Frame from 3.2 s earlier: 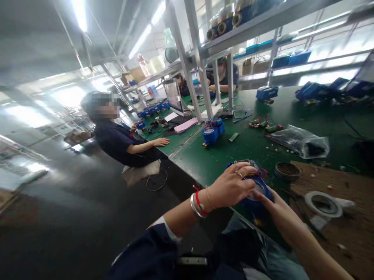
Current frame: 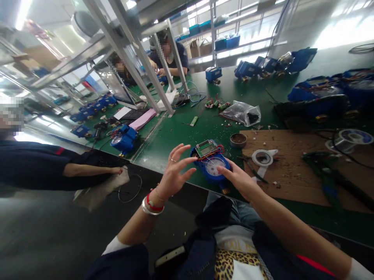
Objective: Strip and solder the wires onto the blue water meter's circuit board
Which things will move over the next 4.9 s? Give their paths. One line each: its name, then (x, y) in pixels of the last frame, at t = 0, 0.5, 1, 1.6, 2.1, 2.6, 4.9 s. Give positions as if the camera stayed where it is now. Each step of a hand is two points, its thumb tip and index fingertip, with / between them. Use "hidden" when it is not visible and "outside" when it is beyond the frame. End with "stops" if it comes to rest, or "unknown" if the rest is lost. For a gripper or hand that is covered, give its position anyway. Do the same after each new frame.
left hand: (193, 168)/(196, 158) (207, 162)/(207, 162) (206, 166)/(210, 157) (204, 168)/(205, 167) (212, 169)/(210, 164) (204, 164)/(207, 159) (151, 154)/(141, 145)

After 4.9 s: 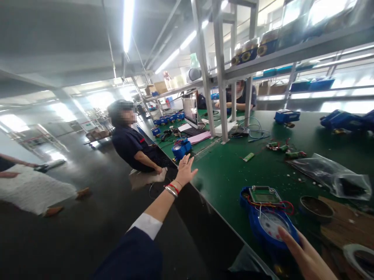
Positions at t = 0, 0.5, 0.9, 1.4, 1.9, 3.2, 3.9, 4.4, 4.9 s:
blue water meter with exposed circuit board and wires: (269, 219) (269, 218) (268, 217) (268, 216) (272, 217) (273, 218) (275, 220) (272, 223) (274, 224)
left hand: (198, 169)/(194, 158) (212, 162)/(207, 154) (236, 159)/(231, 153) (242, 209)/(248, 202) (267, 223)/(267, 216) (251, 201)/(256, 206) (257, 219)/(257, 202) (266, 217)/(269, 213) (273, 213)/(275, 208)

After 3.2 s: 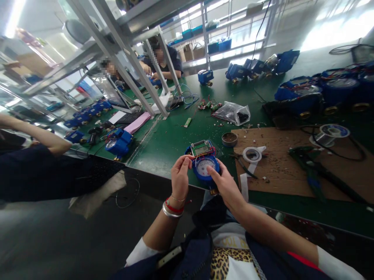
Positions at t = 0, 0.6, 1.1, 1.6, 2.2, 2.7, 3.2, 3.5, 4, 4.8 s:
green and black wire stripper: (306, 164) (306, 164) (291, 168) (275, 173) (225, 170) (225, 170) (227, 168) (236, 168) (227, 163) (224, 166)
left hand: (188, 159)/(193, 160) (196, 169)/(192, 157) (199, 164)/(201, 160) (202, 159)/(203, 155) (201, 159)/(201, 157) (201, 159)/(201, 158) (202, 158)/(202, 159) (198, 158)/(201, 155) (200, 158)/(201, 157) (201, 157)/(202, 159)

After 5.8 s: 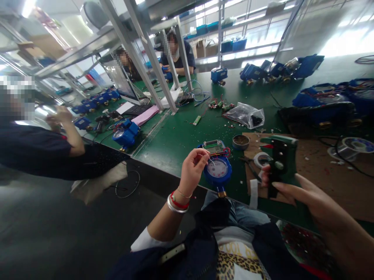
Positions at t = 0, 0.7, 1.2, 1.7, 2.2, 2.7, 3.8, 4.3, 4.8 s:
green and black wire stripper: (283, 171) (316, 170) (322, 173) stops
left hand: (208, 156)/(208, 156) (203, 162)/(202, 161) (203, 165)/(203, 164) (188, 175)/(188, 168) (180, 179)/(180, 175) (215, 178)/(213, 167) (193, 160)/(194, 157) (196, 157)/(197, 155) (196, 155)/(195, 152)
right hand: (282, 183)/(272, 172) (294, 166)/(304, 155) (266, 161)/(268, 145) (256, 122)/(255, 121) (256, 116)/(258, 118) (214, 166)/(212, 158) (211, 157)/(205, 159) (209, 156)/(205, 157) (204, 157)/(206, 157)

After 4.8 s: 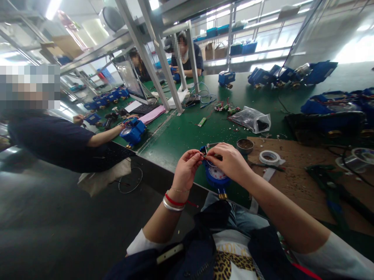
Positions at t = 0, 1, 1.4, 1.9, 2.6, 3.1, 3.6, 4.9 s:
small round tin of flux: (245, 145) (245, 145) (245, 145) (245, 145) (245, 145) (245, 145) (245, 145) (215, 145)
left hand: (200, 156)/(198, 153) (206, 158)/(205, 156) (208, 159)/(207, 156) (208, 160)/(206, 157) (207, 166)/(207, 166) (204, 163)/(204, 162) (204, 163)/(206, 163) (206, 154)/(208, 155)
right hand: (207, 158)/(209, 158) (209, 160)/(207, 155) (212, 159)/(209, 154) (215, 158)/(212, 155) (222, 163)/(220, 152) (213, 157)/(208, 155) (221, 165)/(219, 147) (222, 151)/(206, 130)

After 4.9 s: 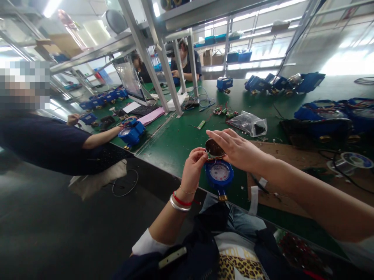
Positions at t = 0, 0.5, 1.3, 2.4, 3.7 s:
small round tin of flux: (215, 147) (211, 150) (242, 146) (242, 147) (214, 147)
right hand: (222, 153)/(208, 132) (215, 156)/(199, 141) (239, 145)/(244, 131) (240, 152)/(250, 134) (221, 151)/(210, 132)

